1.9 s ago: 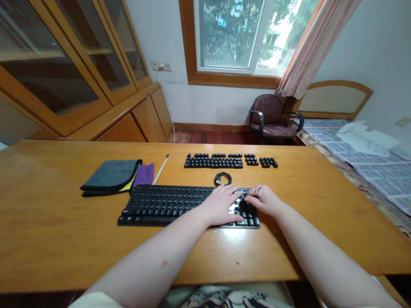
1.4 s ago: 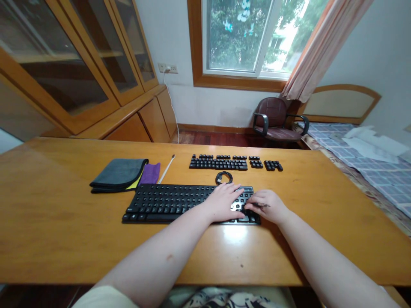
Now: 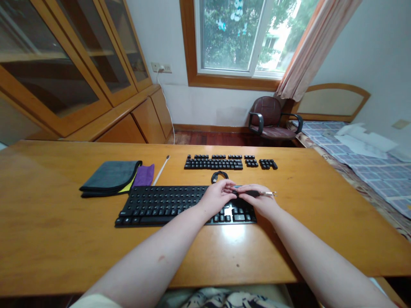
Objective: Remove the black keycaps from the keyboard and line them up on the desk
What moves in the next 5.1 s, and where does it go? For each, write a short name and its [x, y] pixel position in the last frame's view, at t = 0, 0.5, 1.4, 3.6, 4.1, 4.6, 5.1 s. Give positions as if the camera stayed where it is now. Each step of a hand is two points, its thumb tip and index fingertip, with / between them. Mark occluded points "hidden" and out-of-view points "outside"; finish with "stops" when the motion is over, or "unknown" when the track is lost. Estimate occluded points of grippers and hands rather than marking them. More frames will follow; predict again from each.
keycap puller: [254, 193] [254, 190] [257, 185] [278, 171] stops
small black keycap: [235, 193] [237, 195] [243, 191] [273, 169] stops
left hand: [236, 197]/[236, 186] [237, 202]/[236, 191] [239, 201]/[243, 198] [236, 193]/[236, 195] stops
right hand: [240, 195]/[238, 192] [240, 195]/[241, 191] [250, 181]/[246, 188] [274, 171]/[273, 170] stops

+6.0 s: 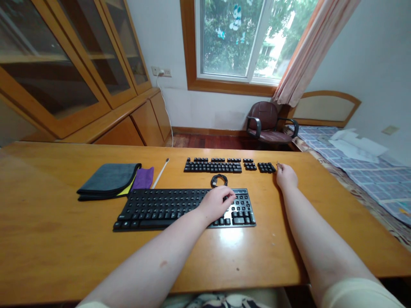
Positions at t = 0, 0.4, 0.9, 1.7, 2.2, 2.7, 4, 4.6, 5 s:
keycap puller: [279, 167] [278, 167] [278, 168] [278, 168] hidden hidden [261, 200] [260, 194] [259, 194]
left hand: [234, 197]/[235, 200] [234, 197]/[235, 200] [233, 197]/[235, 200] [233, 197]/[234, 200] [234, 197]/[235, 201] [234, 197]/[235, 200] [253, 231]/[251, 204] [252, 227]/[247, 200] [256, 225]/[247, 201]
right hand: [279, 167]/[277, 167] [276, 166]/[274, 166] [275, 168]/[273, 167] [274, 166]/[273, 168] [271, 167]/[269, 164] [273, 167]/[270, 164] [264, 188]/[259, 200] [257, 188]/[254, 200] [254, 187]/[252, 203]

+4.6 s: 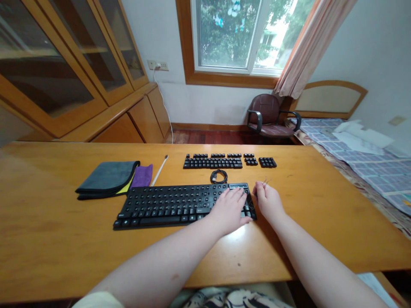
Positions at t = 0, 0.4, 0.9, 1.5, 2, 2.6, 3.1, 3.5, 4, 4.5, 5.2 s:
keycap puller: [261, 188] [260, 189] [262, 195] [261, 196] [259, 199] [269, 204] [256, 200] [271, 186] [285, 168] [283, 169] [282, 186]
long black keycap: [254, 213] [254, 213] [254, 213] hidden hidden [254, 209] [248, 199] [260, 180] [279, 170] stops
left hand: [253, 221]/[248, 195] [257, 220]/[248, 195] [259, 221]/[254, 198] [258, 220]/[255, 197] [256, 219]/[254, 198] [255, 217]/[256, 209] [248, 202]/[248, 201] [245, 197]/[247, 195] [245, 200]/[249, 201] [245, 201]/[249, 202] [254, 217]/[250, 196]
right hand: [257, 182]/[255, 195] [255, 182]/[253, 198] [258, 189]/[255, 202] [254, 193]/[255, 204] [252, 197]/[253, 206] [262, 202]/[256, 209] [250, 205]/[244, 196] [262, 183]/[260, 177] [277, 172]/[281, 172] [274, 172]/[279, 173] [275, 180]/[268, 190]

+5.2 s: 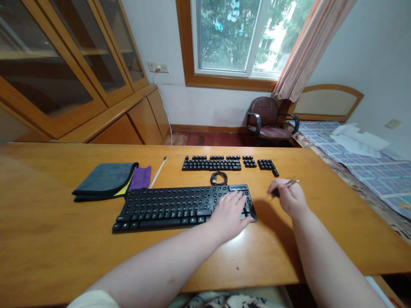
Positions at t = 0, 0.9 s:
keycap puller: [281, 188] [251, 211]
right hand: [274, 182]/[267, 192] [240, 216]/[244, 216]

